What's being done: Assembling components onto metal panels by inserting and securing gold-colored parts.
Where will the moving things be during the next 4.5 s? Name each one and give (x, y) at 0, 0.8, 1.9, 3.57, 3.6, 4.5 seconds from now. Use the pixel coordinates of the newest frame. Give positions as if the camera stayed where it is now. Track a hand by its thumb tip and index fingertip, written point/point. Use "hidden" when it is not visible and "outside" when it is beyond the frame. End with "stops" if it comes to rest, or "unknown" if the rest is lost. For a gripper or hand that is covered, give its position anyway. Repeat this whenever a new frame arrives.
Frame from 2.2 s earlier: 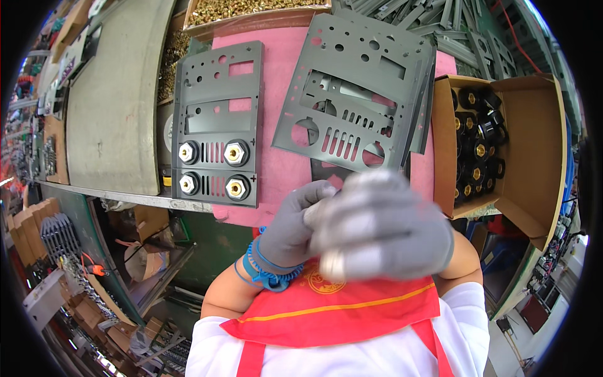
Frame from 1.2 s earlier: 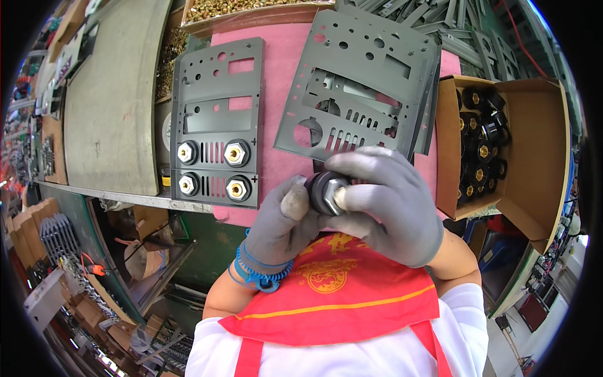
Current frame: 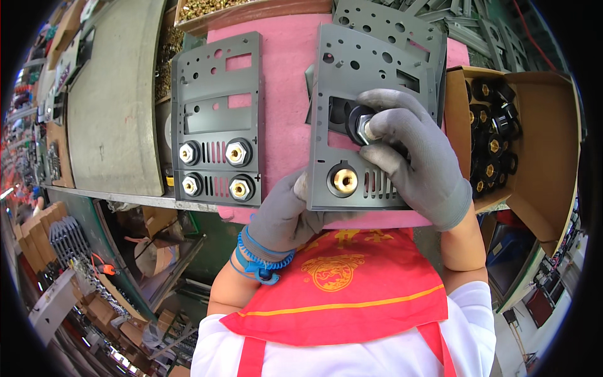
gray perforated metal panel: (369, 118) (374, 108) (377, 105) (382, 105) stops
black socket with brass core: (343, 180) (349, 167) (350, 167) (357, 162) stops
silver hex nut with black washer: (363, 125) (352, 167) (351, 167) (358, 162) stops
left hand: (313, 172)/(348, 163) (321, 170)/(357, 161) (327, 174)/(359, 167) (333, 170)/(366, 156) stops
right hand: (372, 148)/(378, 134) (374, 194)/(374, 163) (369, 189)/(369, 172) (374, 186)/(369, 160) (374, 187)/(369, 161) (373, 190)/(366, 152)

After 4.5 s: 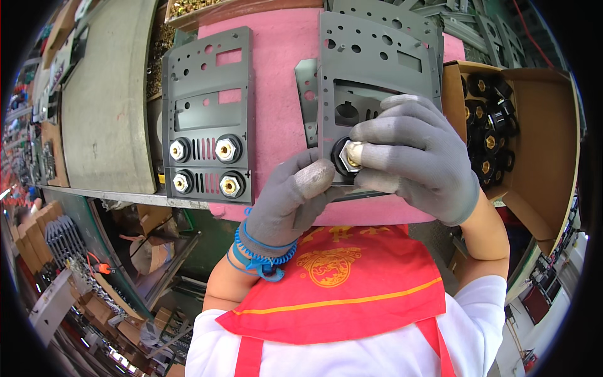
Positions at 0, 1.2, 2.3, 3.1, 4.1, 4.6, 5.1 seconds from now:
gray perforated metal panel: (375, 99) (376, 99) (376, 99) (377, 91) (371, 86) stops
black socket with brass core: (351, 156) (347, 155) (353, 157) (327, 132) (317, 133) stops
silver hex nut with black washer: (351, 156) (349, 156) (354, 157) (327, 132) (317, 133) stops
black socket with brass core: hidden hidden hidden hidden (423, 163) (399, 182) (378, 204)
silver hex nut with black washer: hidden hidden hidden hidden hidden (413, 186) (401, 205)
left hand: (322, 162)/(359, 151) (322, 165)/(358, 151) (318, 157)/(352, 142) (280, 140)/(322, 135) (392, 219)/(417, 193) (378, 207)/(380, 178) (355, 214)/(370, 203)
right hand: (365, 186)/(357, 147) (367, 179)/(362, 158) (378, 197)/(406, 173) (494, 137)/(510, 117) (408, 180)/(426, 131) (396, 216)/(418, 162) (392, 276)/(380, 277)

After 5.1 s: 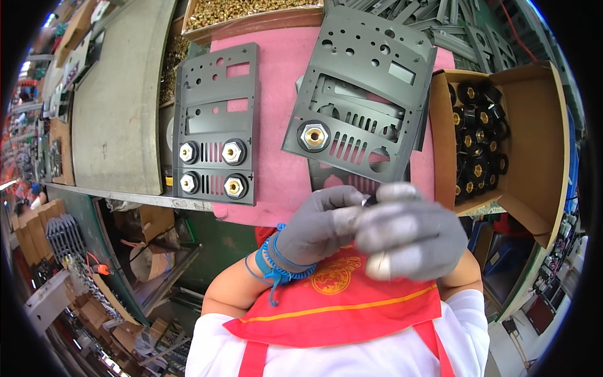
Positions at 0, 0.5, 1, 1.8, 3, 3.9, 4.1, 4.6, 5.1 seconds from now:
gray perforated metal panel: (361, 96) (361, 96) (361, 96) (335, 120) (346, 114) (349, 112) (347, 113) (356, 119) (359, 118)
black socket with brass core: (314, 137) (314, 137) (314, 137) (287, 141) (294, 128) (300, 129) (300, 129) (308, 121) (311, 120)
silver hex nut with black washer: (314, 137) (314, 137) (314, 137) (287, 141) (294, 128) (300, 129) (300, 129) (308, 121) (311, 120)
black socket with brass core: (370, 201) (366, 211) (371, 203) (360, 190) (362, 174) (366, 174) (365, 176) (365, 176) (371, 176)
silver hex nut with black washer: (391, 200) (380, 218) (384, 204) (358, 146) (368, 176) (369, 174) (368, 177) (367, 177) (375, 178)
left hand: (350, 212)/(364, 204) (330, 220)/(354, 199) (348, 198)/(371, 198) (335, 189)/(354, 182) (344, 187)/(365, 172) (352, 189)/(366, 174) (351, 191)/(365, 175) (352, 187)/(365, 174) (352, 186)/(367, 172)
right hand: (384, 267)/(372, 266) (416, 168)/(434, 153) (372, 238)/(386, 203) (365, 167)/(370, 152) (381, 204)/(376, 176) (380, 197)/(377, 176) (379, 202)/(378, 178) (378, 198)/(372, 176) (388, 217)/(420, 189)

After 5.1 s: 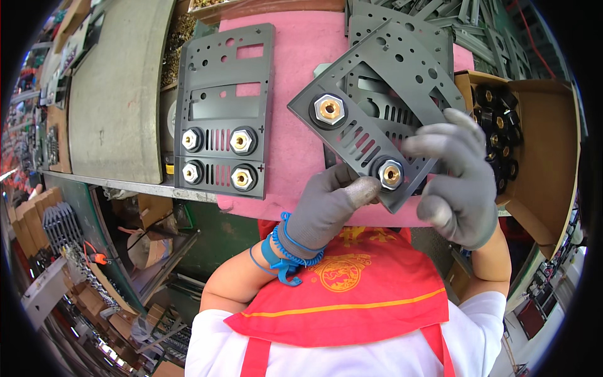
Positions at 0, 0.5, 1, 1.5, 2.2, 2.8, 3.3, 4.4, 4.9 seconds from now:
gray perforated metal panel: (377, 111) (376, 111) (247, 109) (234, 119) (220, 128) stops
gray perforated metal panel: (400, 71) (400, 71) (400, 71) (400, 71) (396, 80) (373, 95) (371, 88) stops
black socket with brass core: (329, 110) (327, 111) (194, 178) (187, 170) (180, 174) stops
silver hex nut with black washer: (329, 110) (327, 111) (193, 178) (186, 171) (179, 174) stops
black socket with brass core: (388, 173) (381, 171) hidden hidden (230, 187) stops
silver hex nut with black washer: (390, 174) (384, 171) hidden hidden (228, 187) stops
black socket with brass core: hidden hidden hidden hidden hidden (512, 157) (371, 171) (343, 186) (341, 179)
left hand: (369, 183)/(382, 167) (368, 184)/(377, 166) (276, 216)/(286, 185) (159, 162)/(160, 147) (383, 171)/(397, 153) (381, 180)/(379, 160) (373, 196)/(368, 172) (314, 202)/(342, 184) (320, 177)/(360, 173)
right hand: (410, 221)/(439, 191) (397, 195)/(382, 169) (259, 191)/(235, 141) (235, 179)/(216, 148) (504, 139)/(513, 113) (516, 166)/(519, 121) (393, 179)/(363, 137) (382, 179)/(394, 163) (349, 214)/(356, 184)

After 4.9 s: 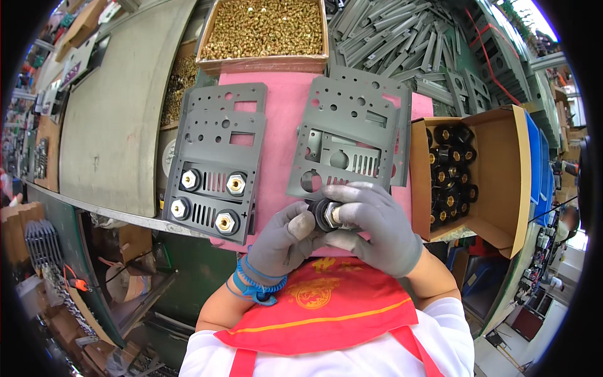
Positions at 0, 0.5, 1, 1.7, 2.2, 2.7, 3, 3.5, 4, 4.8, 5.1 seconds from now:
gray perforated metal panel: (347, 141) (347, 141) (348, 157) (355, 170) (353, 177) (355, 171) (357, 165) (355, 166) (356, 166) (354, 164) (357, 168)
black socket with brass core: (321, 214) (311, 224) (318, 227) (315, 258) (333, 231) (334, 218) (333, 211) stops
silver hex nut with black washer: (332, 215) (376, 218) (356, 146) (360, 178) (358, 187) (356, 184) (335, 211) stops
left hand: (305, 212)/(336, 209) (294, 234)/(306, 221) (303, 229)/(316, 230) (302, 261)/(304, 258) (302, 230)/(335, 217) (293, 207)/(335, 211) (308, 212)/(337, 203) (309, 215)/(341, 207) (309, 214)/(340, 206) (308, 212)/(339, 204) (300, 212)/(327, 202)
right hand: (328, 242)/(333, 217) (355, 241)/(372, 215) (351, 164)/(363, 150) (359, 189)/(364, 176) (358, 206)/(363, 191) (357, 198)/(361, 185) (343, 230)/(340, 211) (353, 227)/(346, 212) (345, 233)/(343, 211) (350, 224)/(352, 212) (346, 230)/(337, 181)

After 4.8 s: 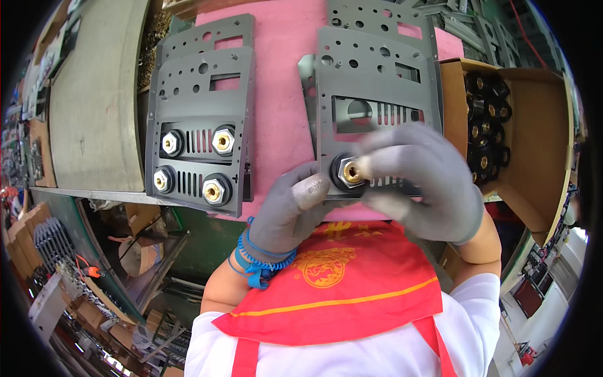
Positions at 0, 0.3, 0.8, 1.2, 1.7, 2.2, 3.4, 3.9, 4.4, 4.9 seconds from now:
gray perforated metal panel: (373, 109) (377, 115) (360, 83) (360, 83) (360, 83) (360, 83) (337, 114) (344, 114) (355, 112) (361, 104)
black socket with brass core: (351, 172) (350, 173) (308, 112) (308, 112) (308, 112) (308, 112) (286, 113) (297, 118) (299, 115) (303, 107)
silver hex nut with black washer: (351, 172) (350, 173) (308, 112) (308, 112) (308, 112) (308, 112) (287, 111) (297, 116) (300, 113) (303, 107)
black socket with brass core: hidden hidden hidden (414, 200) (341, 196) (333, 202) (356, 186) (359, 188) (362, 178) (354, 168)
silver hex nut with black washer: hidden hidden hidden hidden (356, 205) (345, 209) (378, 132) (372, 144) (368, 178) (358, 171)
left hand: (316, 176)/(355, 161) (304, 177)/(340, 158) (282, 187)/(259, 135) (387, 216)/(399, 185) (324, 229)/(332, 193) (299, 219)/(327, 194) (315, 185)/(357, 180) (328, 175)/(355, 171) (315, 178)/(363, 169) (337, 183)/(361, 171)
right hand: (371, 192)/(375, 177) (366, 199)/(354, 134) (487, 123)/(494, 95) (399, 233)/(399, 166) (365, 243)/(349, 243) (391, 197)/(395, 179) (380, 157)/(392, 137) (379, 168)/(385, 147) (378, 204)/(379, 184) (363, 196)/(358, 172)

